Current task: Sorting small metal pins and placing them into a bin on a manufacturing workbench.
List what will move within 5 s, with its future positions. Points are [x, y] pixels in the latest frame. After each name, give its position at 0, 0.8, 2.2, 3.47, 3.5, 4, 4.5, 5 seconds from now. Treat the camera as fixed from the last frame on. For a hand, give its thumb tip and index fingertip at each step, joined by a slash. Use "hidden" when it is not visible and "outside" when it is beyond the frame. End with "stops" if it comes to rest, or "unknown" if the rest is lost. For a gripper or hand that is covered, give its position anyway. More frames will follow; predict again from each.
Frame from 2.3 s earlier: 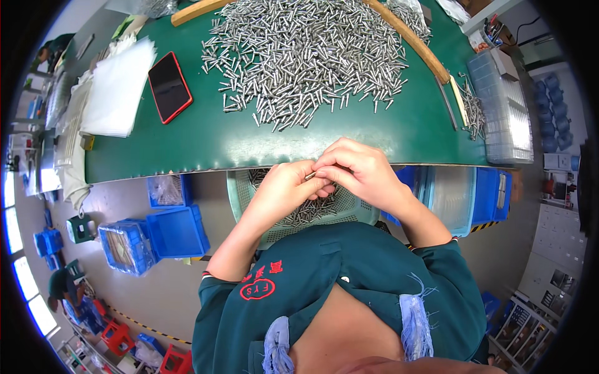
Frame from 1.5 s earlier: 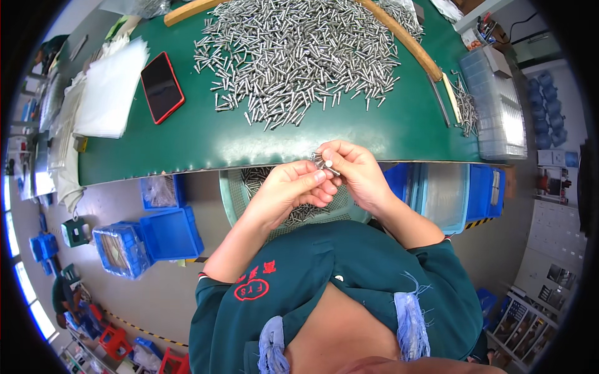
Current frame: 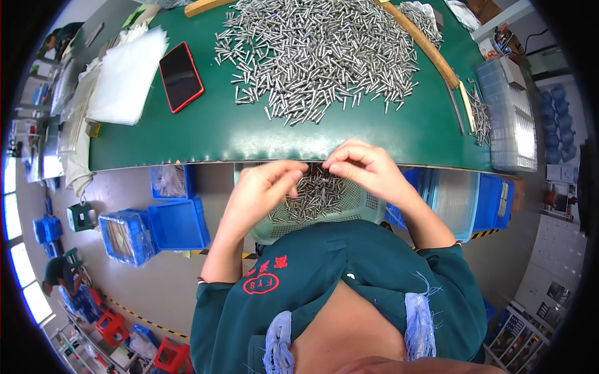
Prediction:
bunch of small metal pins: hidden [328, 134] [330, 151] [325, 171] [326, 171] [343, 162] hidden hidden
left hand: [295, 173]/[302, 165] [315, 139]/[318, 127] [316, 171]/[329, 171] [332, 174]/[333, 173] [329, 177]/[329, 173] [326, 179]/[330, 166] [280, 138]/[284, 127] [315, 132]/[311, 114]
right hand: [331, 168]/[326, 163] [342, 146]/[340, 131] [330, 159]/[329, 145] [338, 173]/[329, 159] [336, 173]/[328, 161] [346, 148]/[336, 151] [338, 161]/[330, 158] [328, 134]/[326, 118]

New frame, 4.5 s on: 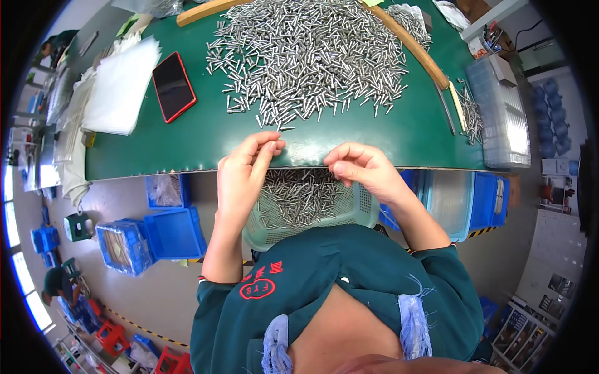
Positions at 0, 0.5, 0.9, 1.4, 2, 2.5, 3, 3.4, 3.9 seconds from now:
bunch of small metal pins: hidden [309, 128] [311, 142] [309, 147] [318, 146] [314, 148] [315, 149] [316, 149] [323, 164]
left hand: [274, 145]/[277, 134] [308, 138]/[304, 121] [304, 150]/[305, 136] [303, 155]/[302, 139] [299, 155]/[307, 147] [302, 160]/[302, 142] [305, 160]/[307, 146] [300, 159]/[300, 151] [311, 172]/[327, 175]
right hand: [331, 166]/[322, 164] [321, 140]/[319, 124] [322, 154]/[325, 145] [327, 150]/[331, 143] [332, 152]/[336, 143] [328, 161]/[322, 139] [329, 159]/[325, 144] [322, 159]/[319, 142] [327, 169]/[323, 157]

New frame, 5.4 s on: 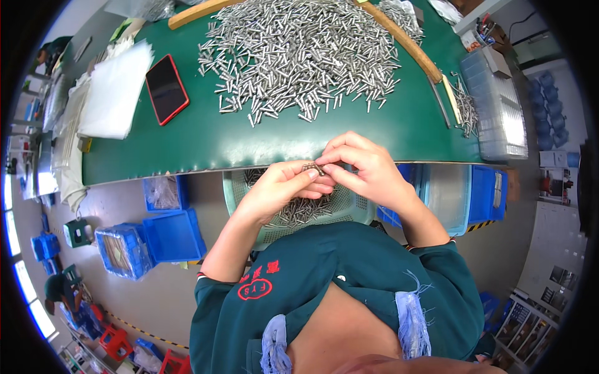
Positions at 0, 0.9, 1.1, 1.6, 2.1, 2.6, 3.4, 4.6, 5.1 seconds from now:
bunch of small metal pins: [315, 169] [311, 169] [305, 171] [302, 175] [332, 155] hidden hidden hidden hidden
bunch of small metal pins: hidden hidden hidden hidden hidden hidden [308, 135] [301, 145] [304, 142]
left hand: [314, 169]/[326, 169] [314, 173]/[326, 166] [312, 176]/[323, 170] [311, 178]/[320, 170] [294, 168]/[307, 159] [287, 147]/[292, 134] [297, 147]/[296, 132] [284, 157]/[281, 147] [281, 126]/[277, 119]
right hand: [330, 166]/[322, 157] [327, 152]/[312, 139] [318, 173]/[301, 162] [315, 172]/[308, 164] [335, 144]/[324, 149] [327, 145]/[322, 137] [326, 144]/[327, 138] [306, 153]/[308, 140] [307, 154]/[306, 141]

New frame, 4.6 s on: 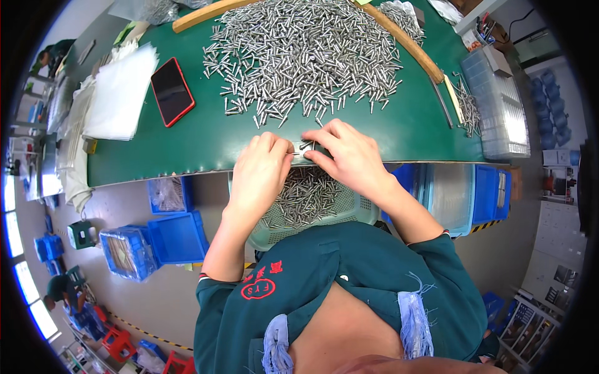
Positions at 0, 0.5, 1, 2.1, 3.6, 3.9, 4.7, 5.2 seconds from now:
bunch of small metal pins: [307, 146] [309, 143] [322, 141] [315, 150] [320, 177] [321, 178] [324, 183] [326, 182]
left hand: [290, 158]/[286, 148] [287, 126]/[283, 120] [309, 137]/[312, 126] [302, 157]/[300, 145] [327, 177]/[336, 175] [326, 179]/[335, 184] [329, 186]/[334, 192] [325, 183]/[334, 190]
right hand: [312, 153]/[314, 141] [313, 154]/[311, 142] [329, 150]/[329, 143] [314, 160]/[313, 140] [333, 180]/[324, 161] [332, 181]/[325, 170] [331, 183]/[319, 171] [332, 183]/[320, 174]

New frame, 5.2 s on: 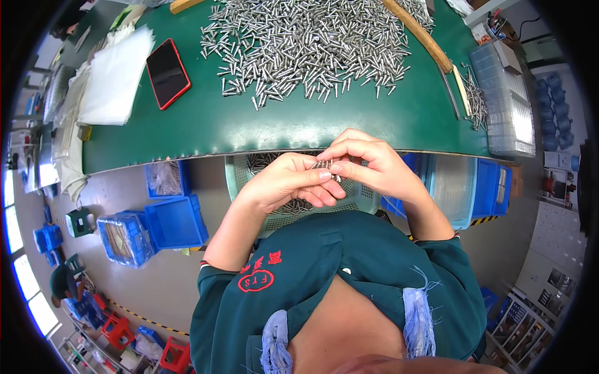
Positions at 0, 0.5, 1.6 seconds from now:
left hand: [326, 169]/[335, 177] [333, 181]/[336, 180] [306, 104]/[307, 86]
right hand: [334, 169]/[321, 159] [328, 165]/[323, 163] [334, 107]/[332, 91]

